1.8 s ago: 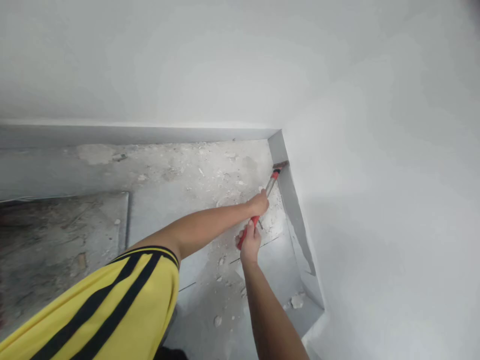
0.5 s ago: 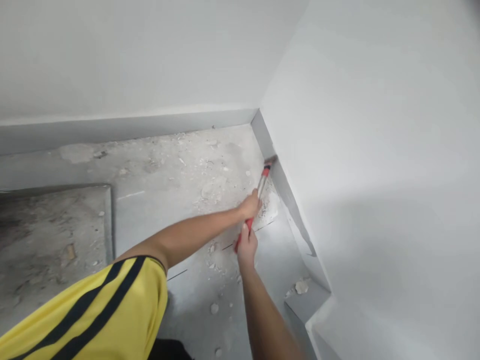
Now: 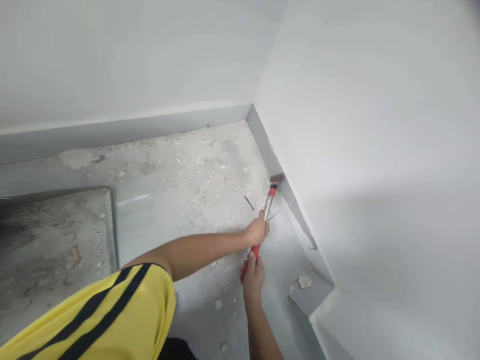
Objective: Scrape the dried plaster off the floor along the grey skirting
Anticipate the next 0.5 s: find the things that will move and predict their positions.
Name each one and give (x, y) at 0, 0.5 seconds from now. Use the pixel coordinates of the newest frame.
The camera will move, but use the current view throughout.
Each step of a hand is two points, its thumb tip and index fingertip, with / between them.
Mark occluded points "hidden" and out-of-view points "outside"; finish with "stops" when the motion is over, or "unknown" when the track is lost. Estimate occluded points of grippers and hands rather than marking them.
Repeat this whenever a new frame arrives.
right hand: (252, 249)/(246, 258) (251, 239)/(245, 248)

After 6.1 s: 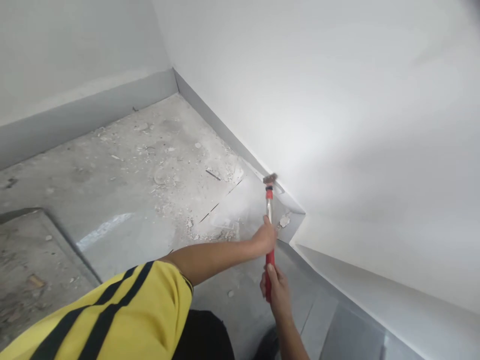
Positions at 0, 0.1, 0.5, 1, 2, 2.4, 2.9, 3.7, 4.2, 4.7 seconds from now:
red-handled long scraper: (269, 226) (273, 236) (256, 200) (259, 207) (266, 218) (267, 219) (263, 224) (261, 212) (260, 209) (259, 214)
right hand: (269, 264)/(265, 273) (271, 273)/(267, 283) (264, 238)/(261, 246) (263, 244)/(260, 253) (268, 253)/(263, 261) (271, 256)/(268, 268) (258, 255)/(256, 266) (261, 246)/(259, 254) (263, 243)/(262, 251) (257, 246)/(257, 253)

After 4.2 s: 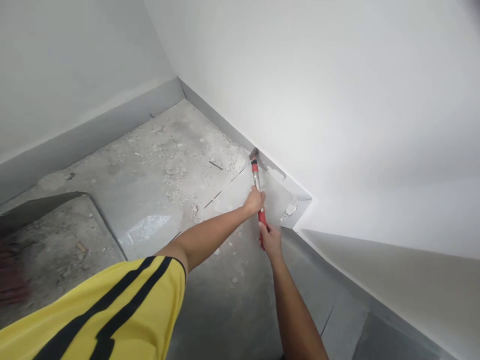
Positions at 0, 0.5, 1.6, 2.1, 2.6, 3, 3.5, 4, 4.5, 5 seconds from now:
red-handled long scraper: (259, 193) (259, 198) (238, 171) (226, 159) (255, 201) (264, 207) (272, 214) (264, 193) (269, 224) (217, 209)
left hand: (265, 193)/(260, 194) (263, 198)/(259, 199) (244, 174)/(241, 173) (232, 160)/(228, 161) (261, 200)/(257, 200) (270, 205)/(265, 205) (278, 217)/(272, 215) (267, 188)/(263, 188) (275, 223)/(270, 221) (195, 238)/(195, 230)
right hand: (261, 225)/(261, 235) (256, 229)/(257, 238) (240, 202)/(243, 212) (227, 186)/(230, 196) (250, 230)/(249, 239) (262, 236)/(260, 245) (268, 248)/(267, 257) (271, 224)/(271, 235) (259, 257)/(255, 266) (239, 188)/(237, 193)

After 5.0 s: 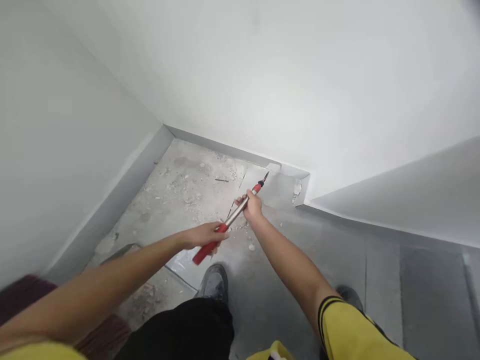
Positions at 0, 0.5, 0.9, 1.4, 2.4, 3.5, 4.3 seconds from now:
red-handled long scraper: (238, 211) (238, 187) (234, 183) (226, 179) (258, 185) (255, 190) (264, 191)
left hand: (231, 236)/(229, 233) (215, 207)/(209, 212) (208, 201)/(204, 207) (207, 198)/(202, 203) (229, 201)/(223, 206) (231, 206)/(225, 211) (238, 208)/(233, 213)
right hand: (248, 189)/(248, 193) (245, 175)/(247, 176) (241, 173)/(243, 174) (242, 173)/(244, 172) (263, 177)/(265, 178) (263, 180)/(265, 180) (270, 183)/(274, 182)

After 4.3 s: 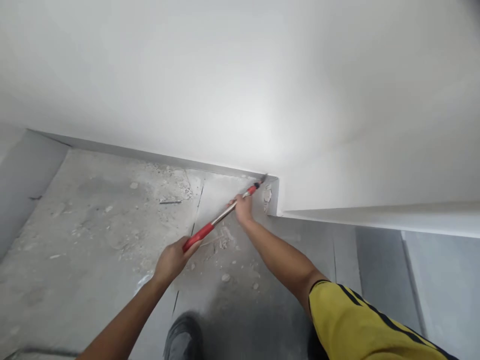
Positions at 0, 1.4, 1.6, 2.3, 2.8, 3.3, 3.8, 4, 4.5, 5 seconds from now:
left hand: (198, 242)/(193, 247) (205, 238)/(196, 242) (204, 235)/(195, 240) (207, 235)/(197, 241) (206, 238)/(198, 243) (206, 240)/(198, 245) (206, 241)/(198, 246) (207, 242)/(199, 247) (208, 243)/(202, 248) (209, 244)/(204, 250)

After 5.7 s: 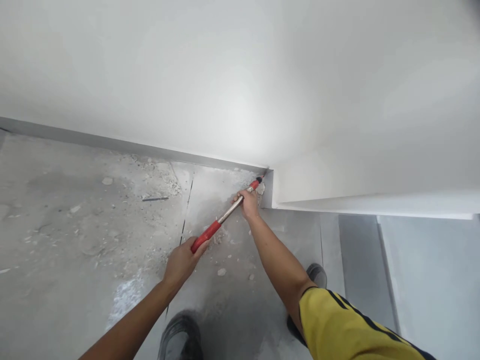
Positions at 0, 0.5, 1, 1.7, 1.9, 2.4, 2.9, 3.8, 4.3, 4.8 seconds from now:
red-handled long scraper: (233, 206) (210, 206) (211, 198) (183, 204) (217, 197) (221, 200) (230, 201) (214, 209) (209, 207) (215, 207)
left hand: (206, 240)/(201, 244) (181, 246)/(173, 251) (174, 237)/(166, 240) (154, 247)/(145, 251) (183, 232)/(173, 236) (190, 232)/(181, 237) (197, 235)/(189, 239) (188, 243)/(180, 247) (185, 244)/(177, 248) (192, 251)/(185, 254)
right hand: (240, 190)/(244, 191) (218, 189)/(222, 190) (217, 185)/(220, 186) (198, 187)/(204, 187) (225, 184)/(229, 186) (228, 186)/(232, 187) (233, 188)/(236, 189) (222, 189)/(226, 189) stops

